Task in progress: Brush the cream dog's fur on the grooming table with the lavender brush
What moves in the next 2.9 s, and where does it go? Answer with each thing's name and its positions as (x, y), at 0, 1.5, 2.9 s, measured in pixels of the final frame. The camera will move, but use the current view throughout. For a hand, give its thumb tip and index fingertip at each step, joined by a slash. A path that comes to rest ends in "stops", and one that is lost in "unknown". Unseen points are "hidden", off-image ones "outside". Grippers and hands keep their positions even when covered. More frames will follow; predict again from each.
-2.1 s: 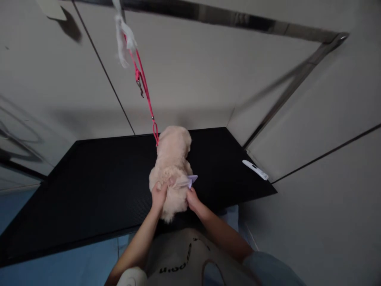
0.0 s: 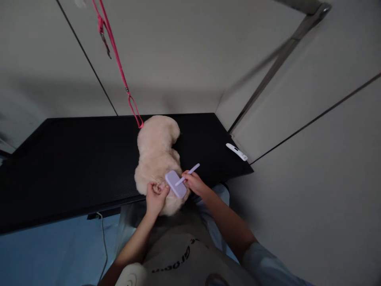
lavender slicker brush: (179, 182) (176, 157) (171, 182)
left hand: (168, 186)/(158, 185) (178, 190)/(169, 187) (179, 188)/(172, 186)
right hand: (184, 172)/(185, 174) (171, 168)/(174, 167) (170, 167)/(171, 164)

